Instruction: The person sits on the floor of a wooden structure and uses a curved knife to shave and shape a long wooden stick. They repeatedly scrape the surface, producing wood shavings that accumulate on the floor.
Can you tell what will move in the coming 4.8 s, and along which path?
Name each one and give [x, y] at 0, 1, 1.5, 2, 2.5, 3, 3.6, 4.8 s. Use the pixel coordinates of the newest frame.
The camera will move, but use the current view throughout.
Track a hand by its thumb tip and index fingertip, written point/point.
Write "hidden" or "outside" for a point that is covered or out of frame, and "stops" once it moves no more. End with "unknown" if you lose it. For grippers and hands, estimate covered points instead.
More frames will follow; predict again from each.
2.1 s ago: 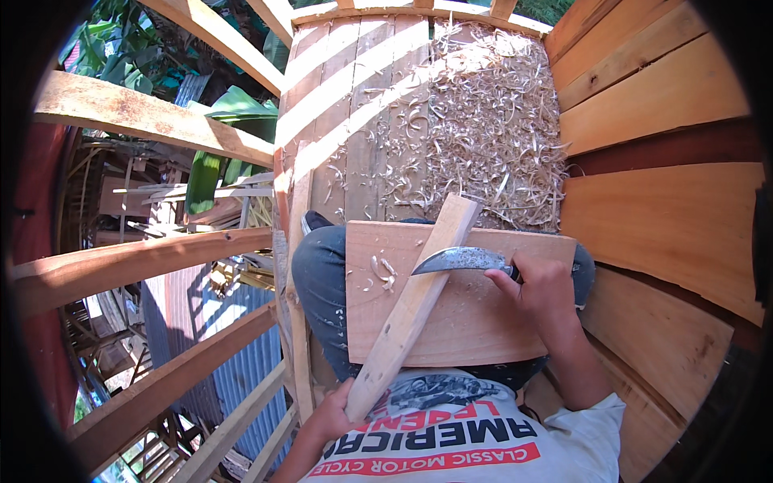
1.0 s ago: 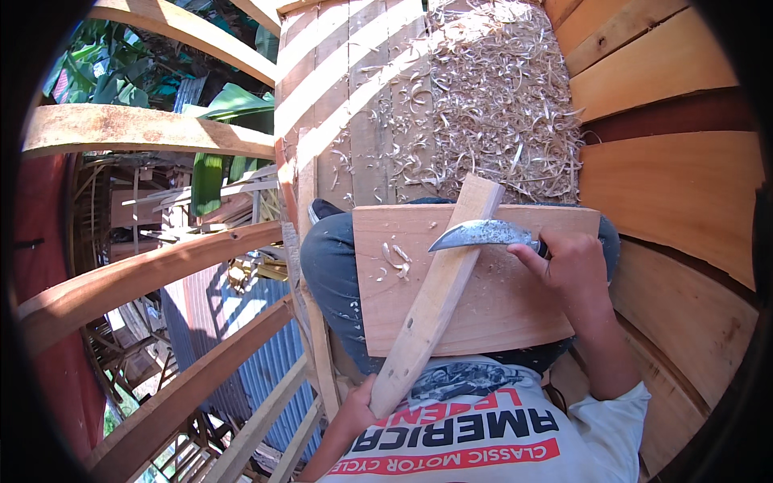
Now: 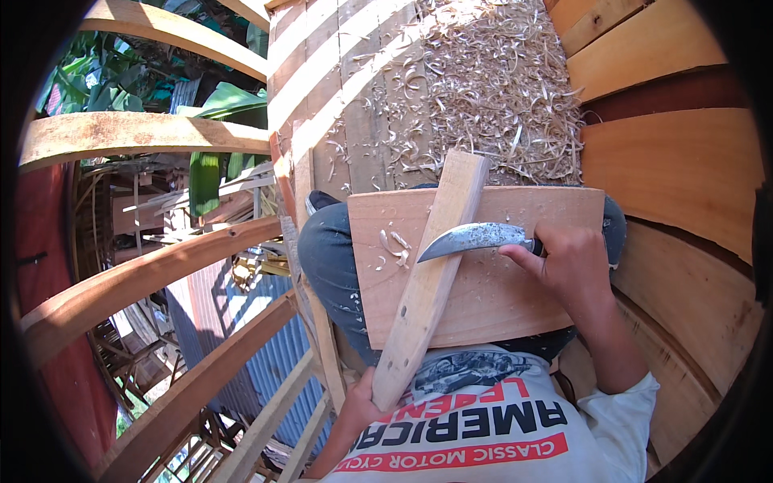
long wooden stick: [431, 280] [438, 279] [447, 286] [443, 283] [450, 281] [445, 282] [439, 280] [458, 277]
curved knife: [496, 235] [505, 231] [566, 151] [512, 241] [488, 303] [533, 205] [491, 263] [532, 222]
left hand: [408, 402]/[390, 374] [410, 409]/[398, 369] [405, 402]/[401, 375] [410, 403]/[401, 371] [408, 401]/[399, 377] [411, 400]/[402, 375] [413, 406]/[407, 373] [416, 394]/[400, 368]
right hand: [504, 253]/[544, 248] [507, 245]/[551, 246] [559, 179]/[594, 204] [519, 246]/[561, 246] [494, 315]/[538, 305] [538, 225]/[577, 234] [491, 280]/[542, 276] [535, 234]/[577, 238]

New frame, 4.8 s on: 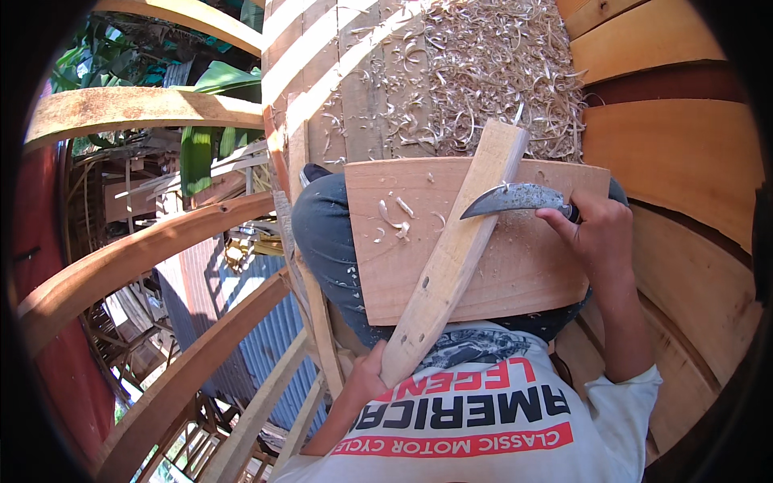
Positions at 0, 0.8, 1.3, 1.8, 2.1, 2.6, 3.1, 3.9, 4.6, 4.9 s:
long wooden stick: [457, 254] [459, 255] [462, 260] [463, 255] [467, 261] [456, 252] [447, 244] [451, 256] [452, 235] [448, 234]
curved knife: [534, 197] [526, 208] [545, 208] [531, 198] [596, 116] [487, 273] [519, 187] [490, 239] [460, 314] [467, 295]
left hand: [414, 375]/[397, 348] [416, 375]/[395, 348] [416, 374]/[399, 348] [416, 375]/[388, 353] [409, 372]/[387, 350] [408, 385]/[413, 355] [402, 386]/[413, 353] [404, 388]/[416, 355] [412, 381]/[418, 335] [416, 376]/[417, 341]
right hand: [537, 209]/[579, 215] [526, 225]/[570, 226] [546, 223]/[580, 233] [532, 214]/[573, 215] [592, 139]/[619, 171] [490, 287]/[539, 280] [513, 210]/[563, 209] [497, 251]/[544, 248] [464, 331]/[513, 312] [470, 308]/[522, 291]

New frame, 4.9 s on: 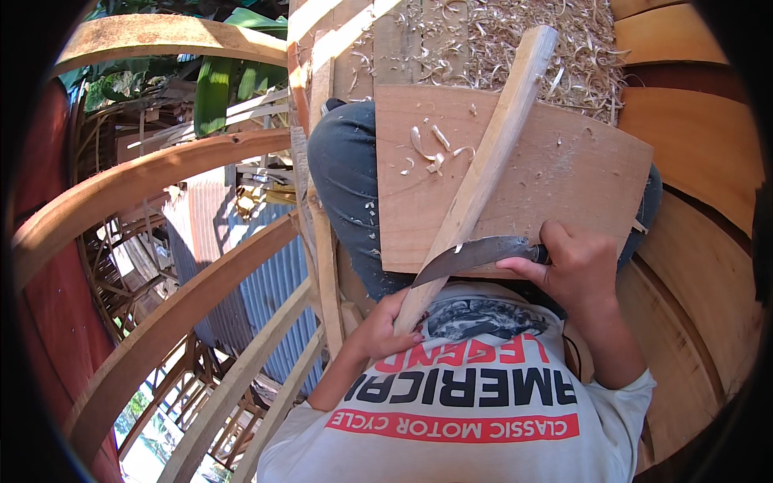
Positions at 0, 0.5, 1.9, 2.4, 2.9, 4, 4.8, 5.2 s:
long wooden stick: [478, 185] [472, 183] [514, 196] [519, 200] [515, 200] [524, 183] [531, 188] [533, 175]
curved knife: [495, 250] [505, 230] [547, 189] [583, 142] [559, 167] [548, 168] [599, 136] [528, 192]
left hand: [426, 336]/[429, 298] [419, 336]/[429, 293] [494, 293]/[494, 245] [498, 282]/[504, 244] [501, 256]/[489, 259] [500, 241]/[499, 249] [498, 254]/[508, 251] [494, 250]/[502, 250]
right hand: [497, 265]/[554, 255] [507, 248]/[564, 241] [568, 240]/[574, 224] [587, 201]/[587, 198] [578, 201]/[581, 194] [565, 208]/[573, 210] [597, 191]/[598, 201] [579, 202]/[583, 213]

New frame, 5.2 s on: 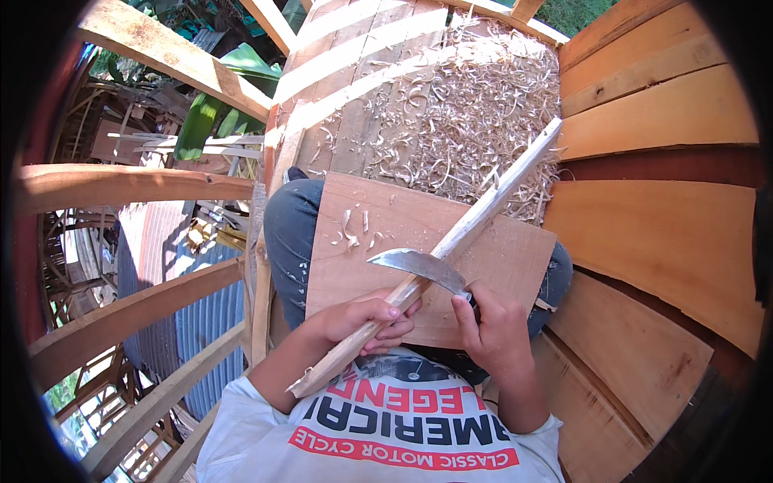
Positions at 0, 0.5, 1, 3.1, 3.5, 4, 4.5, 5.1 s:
curved knife: [435, 270] [465, 244] [473, 225] [492, 222] [551, 174] [520, 169] [542, 149] [547, 155]
left hand: [396, 312]/[407, 315] [408, 318]/[408, 319] [417, 312]/[417, 314] [408, 321]/[412, 319] [407, 318]/[411, 321] [400, 314]/[406, 319] [404, 315]/[412, 318] [411, 319]/[415, 321]
right hand: [478, 281]/[484, 290] [501, 261]/[510, 277] [489, 261]/[502, 276] [523, 229]/[534, 255] [546, 198]/[552, 231] [542, 180]/[549, 213] [555, 162]/[558, 198] [549, 174]/[556, 203]

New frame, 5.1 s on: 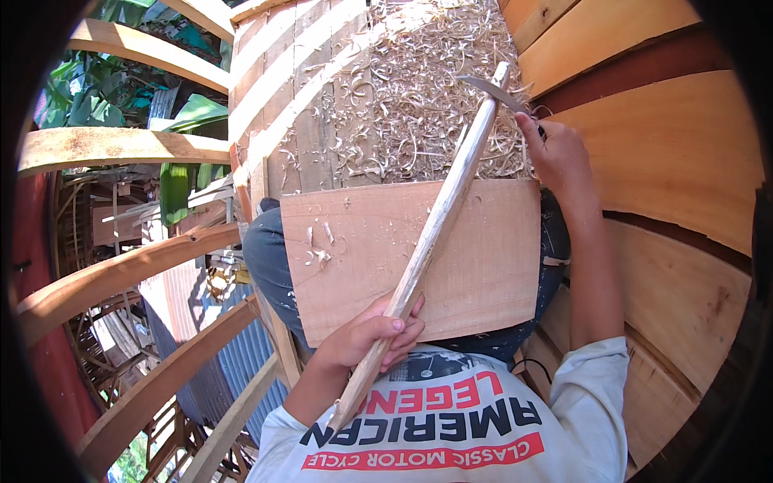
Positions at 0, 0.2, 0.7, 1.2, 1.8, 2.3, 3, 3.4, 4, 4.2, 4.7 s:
long wooden stick: [425, 250] [423, 252] [426, 256] [433, 262] [423, 260] [416, 252] [412, 232] [418, 220] [451, 223] [453, 215] [441, 206]
curved knife: [506, 99] [516, 93] [515, 93] [519, 96] [507, 103] [514, 80] [500, 69] [520, 90] [562, 43] [569, 44] [575, 36]
left hand: [399, 322]/[412, 318] [394, 322]/[410, 318] [403, 322]/[410, 318] [420, 323]/[418, 314] [402, 325]/[410, 318] [393, 312]/[405, 309] [376, 298]/[401, 297] [367, 316]/[395, 312] [394, 329]/[420, 333] [394, 336]/[382, 297] outside
right hand: [513, 119]/[535, 147] [517, 112]/[537, 142] [519, 112]/[544, 144] [527, 116]/[552, 151] [522, 111]/[544, 143] [515, 96]/[537, 130] [498, 81]/[524, 115] [514, 82]/[528, 115] [535, 69]/[530, 86] [539, 66]/[536, 82] [543, 54]/[545, 69]

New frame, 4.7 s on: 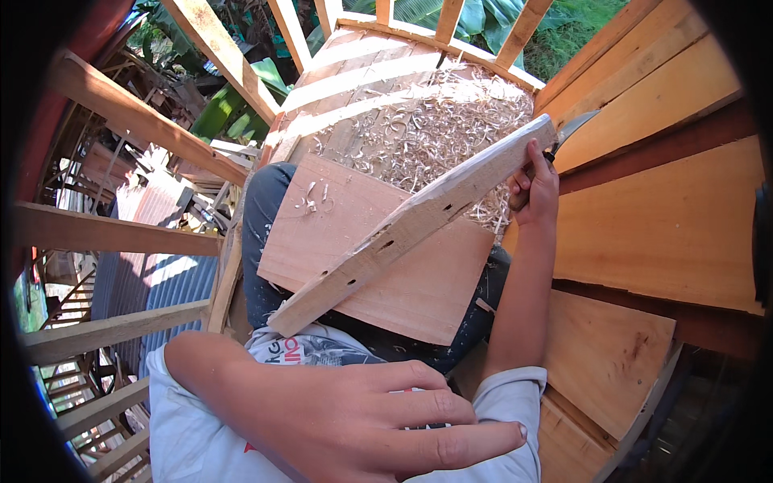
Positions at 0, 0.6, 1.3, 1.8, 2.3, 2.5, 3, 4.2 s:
long wooden stick: [414, 222] [418, 233] [407, 197] [400, 228] [395, 198] [388, 199] [392, 211] [386, 226]
curved knife: [562, 135] [559, 153] [410, 214] [433, 221] [461, 210] [414, 249] [405, 257] [392, 263]
left hand: [461, 477]/outside [369, 294]/[390, 246] [360, 274]/[371, 264] [346, 296]/[371, 278] [320, 280]/[328, 247] [324, 267]/[320, 227] [331, 281]/[327, 242] [319, 300]/[325, 263]
right hand: [533, 141]/[531, 154] [548, 148]/[531, 154] [400, 226]/[436, 241] [415, 227]/[466, 241] [453, 216]/[472, 247] [400, 257]/[434, 275] [392, 264]/[438, 277] [382, 270]/[423, 287]

